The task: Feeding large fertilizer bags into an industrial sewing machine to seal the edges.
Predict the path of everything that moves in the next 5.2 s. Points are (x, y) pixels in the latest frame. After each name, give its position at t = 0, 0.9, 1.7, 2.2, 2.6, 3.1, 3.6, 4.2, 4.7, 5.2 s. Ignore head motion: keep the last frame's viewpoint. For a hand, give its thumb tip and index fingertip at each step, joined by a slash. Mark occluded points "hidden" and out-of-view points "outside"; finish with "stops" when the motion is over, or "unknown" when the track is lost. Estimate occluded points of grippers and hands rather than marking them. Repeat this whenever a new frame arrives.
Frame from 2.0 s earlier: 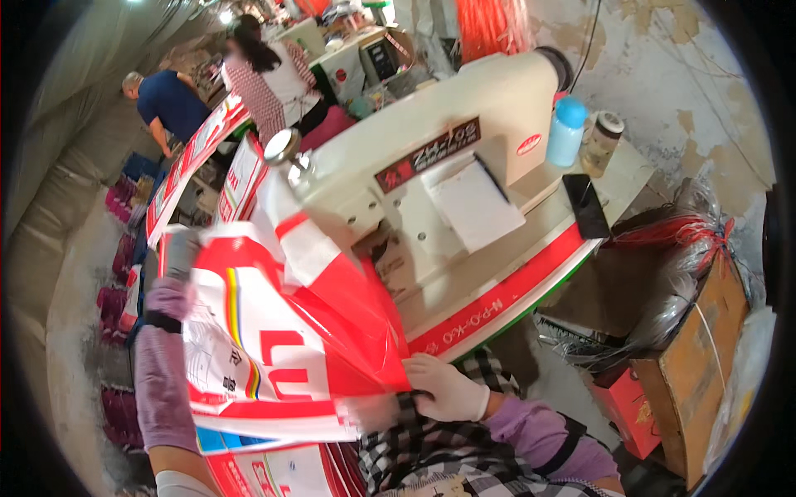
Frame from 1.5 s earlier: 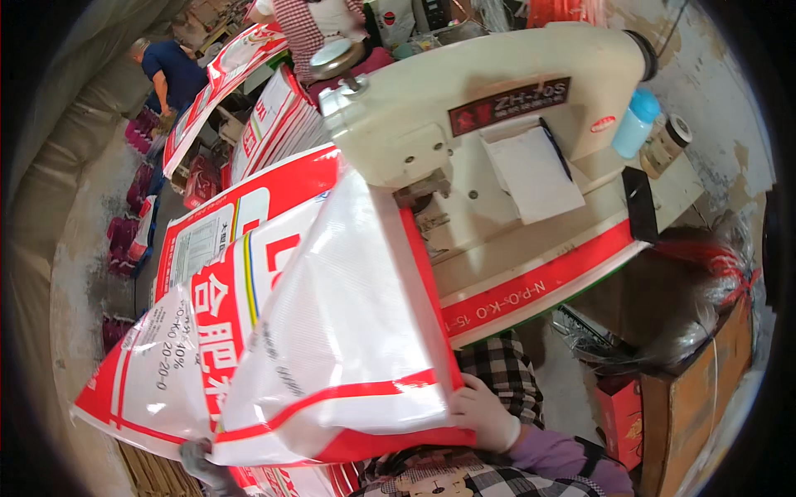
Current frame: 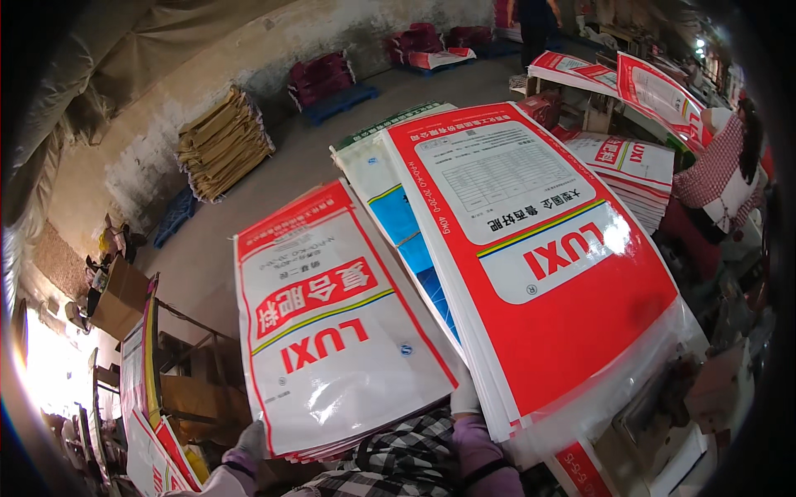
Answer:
red and white LUXI fertilizer bag: (333, 317) (342, 320) (487, 410) stops
red and white LUXI fertilizer bag: (545, 246) (545, 246) (545, 246) (562, 252) (559, 249) (549, 245) (536, 274) (526, 277) (503, 275) (526, 288)
left hand: (254, 421)/(262, 422) (284, 420)/(285, 421) (446, 393)/(453, 363) (562, 390)/(559, 390) (568, 376)/(566, 379) (541, 373)/(521, 376) (394, 388)/(407, 381) (380, 360)/(395, 341) (340, 351)/(368, 335) (627, 206)/(637, 205)
right hand: (454, 376)/(457, 357) (475, 368)/(484, 361) (434, 419)/(440, 406) (578, 400)/(569, 404) (578, 400)/(586, 398) (505, 405)/(505, 390) (595, 371)/(601, 368) (645, 394)/(657, 391) (634, 382)/(638, 380) (545, 462)/(557, 452)

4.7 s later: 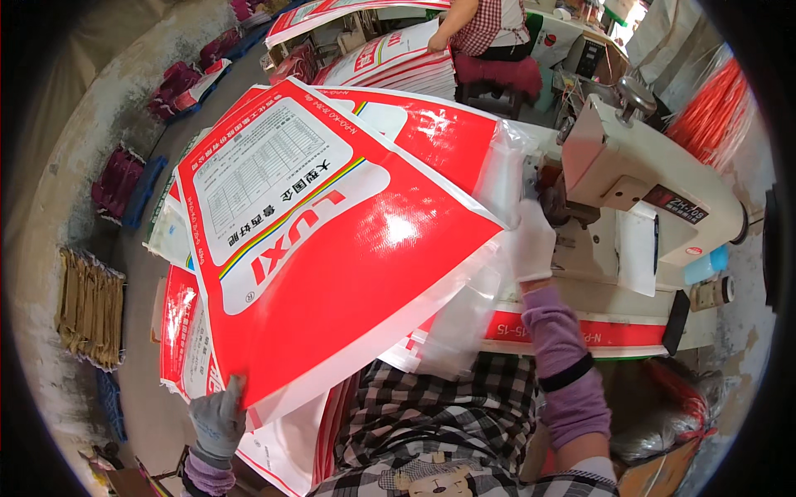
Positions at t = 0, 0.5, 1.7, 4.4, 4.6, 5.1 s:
red and white LUXI fertilizer bag: (311, 236) (350, 227) (439, 163) (439, 205) (370, 238) (389, 257)
left hand: (238, 400)/(238, 374) (374, 90)/(385, 81) (441, 250)/(450, 243) (104, 177)/(104, 156) (233, 263)/(240, 236) (505, 253)/(510, 227)
right hand: (510, 224)/(512, 220) (480, 357)/(486, 339) (520, 267)/(520, 250) (488, 368)/(491, 349) (466, 388)/(468, 374) (452, 396)/(465, 402)

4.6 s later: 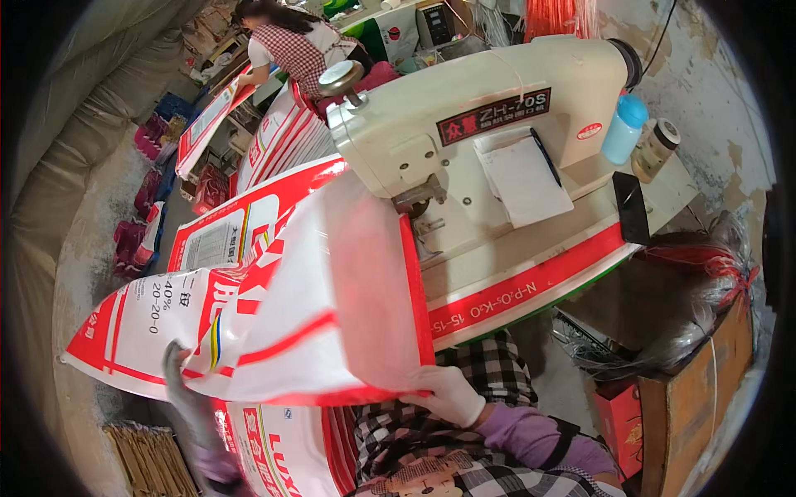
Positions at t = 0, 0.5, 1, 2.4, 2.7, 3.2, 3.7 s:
red and white LUXI fertilizer bag: (267, 317) (247, 332) (236, 305) (184, 367) (188, 391) (257, 452) (162, 423)
red and white LUXI fertilizer bag: (236, 230) (236, 230) (236, 230) (236, 230) (236, 230) (236, 230) (215, 290)
left hand: (194, 375)/(190, 355) (394, 264)/(390, 239) (323, 461)/(292, 421) (287, 469)/(296, 470) outside outside/(291, 495) (367, 331)/(358, 321)
right hand: (402, 399)/(398, 386) (391, 410)/(415, 410) (446, 381)/(454, 373) (294, 277)/(291, 276) (294, 318)/(285, 298) (344, 394)/(338, 380) (359, 387)/(370, 380)

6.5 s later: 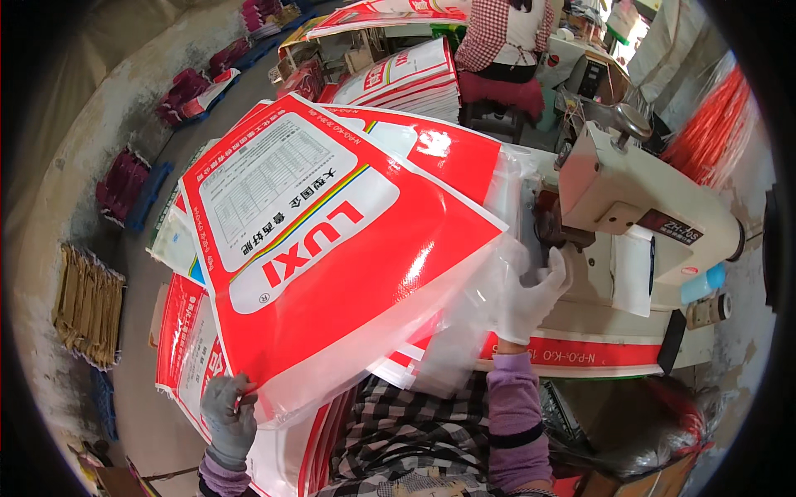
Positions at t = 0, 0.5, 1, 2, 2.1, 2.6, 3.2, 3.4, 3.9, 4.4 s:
red and white LUXI fertilizer bag: (321, 242) (318, 241) (430, 262) (533, 298) (533, 234) (484, 217) (542, 274) (554, 237) (534, 206) (573, 252)
left hand: (246, 395)/(249, 382) (241, 401)/(248, 382) (407, 132)/(423, 122) (523, 215)/(530, 216) (511, 257)/(511, 255) (411, 346)/(404, 351) (471, 440)/(471, 431) (452, 406)/(453, 390) (501, 381)/(491, 354) (477, 450)/(504, 433)
right hand: (524, 255)/(541, 246) (500, 240)/(500, 233) (511, 379)/(511, 361) (503, 439)/(502, 428) (506, 413)/(507, 396) (491, 297)/(493, 278) (497, 339)/(529, 309) (497, 360)/(534, 321) (509, 280)/(512, 272) (517, 287)/(514, 291)

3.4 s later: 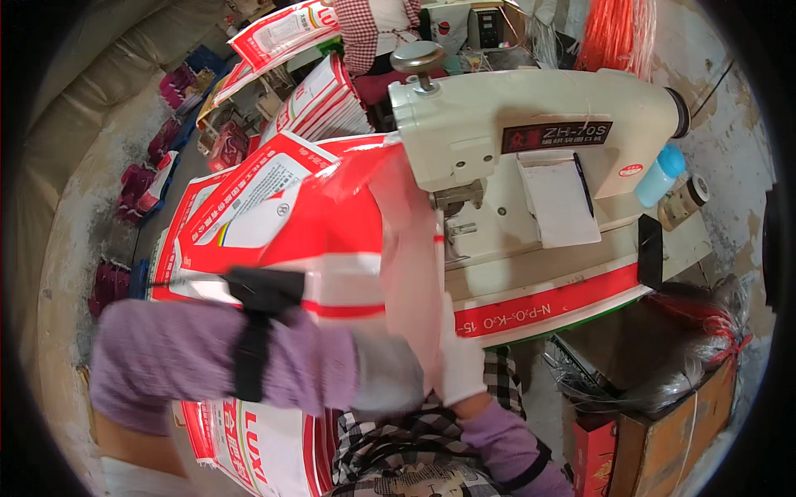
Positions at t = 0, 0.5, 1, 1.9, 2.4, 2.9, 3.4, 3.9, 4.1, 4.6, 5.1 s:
red and white LUXI fertilizer bag: (311, 236) (319, 208) (366, 238) (307, 291) (309, 272) (231, 256) (197, 439) (209, 425) stops
red and white LUXI fertilizer bag: (193, 245) (193, 245) (193, 245) (193, 245) (193, 245) (193, 245) (193, 245) (193, 245) (266, 246) stops
left hand: (372, 404)/(375, 389) (398, 371)/(383, 347) (406, 442)/(439, 419) (175, 378)/(164, 382) (206, 376)/(206, 365) (194, 349)/(202, 347) outside (296, 434)/(276, 424) (396, 331)/(379, 316) (334, 310)/(338, 311) (373, 323)/(373, 315)
right hand: (433, 345)/(454, 296) (428, 263)/(432, 253) (436, 267)/(437, 272) (405, 375)/(405, 366) (427, 377)/(423, 366) (317, 384)/(304, 360) (291, 404)/(271, 391) (350, 397)/(340, 380) (358, 435)/(357, 427) (381, 313)/(394, 317) (376, 308)/(380, 315)

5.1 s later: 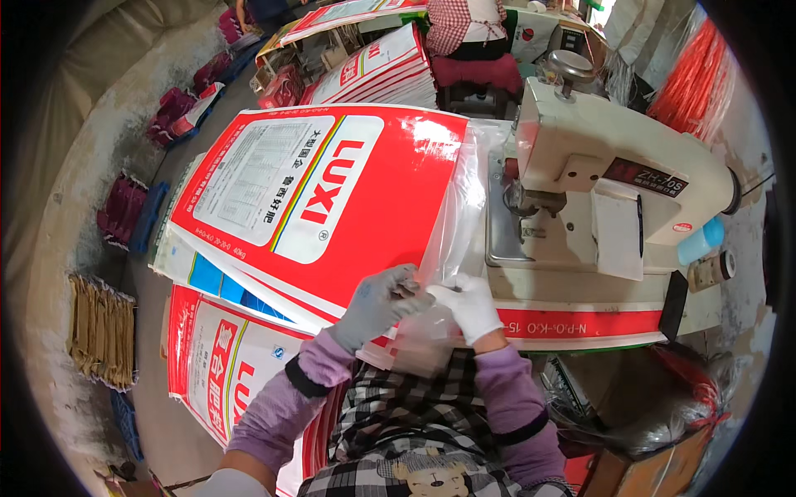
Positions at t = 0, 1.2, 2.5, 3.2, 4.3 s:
red and white LUXI fertilizer bag: (321, 193) (308, 195) (258, 261) (399, 290) (347, 226)
left hand: (425, 299)/(427, 291) (368, 284)/(362, 288) (132, 235)/(147, 226) (483, 204)/(488, 202) (426, 381)/(420, 379)
right hand: (430, 285)/(429, 293) (374, 319)/(371, 309) (294, 379)/(280, 353) (510, 423)/(512, 416) (478, 304)/(456, 293)

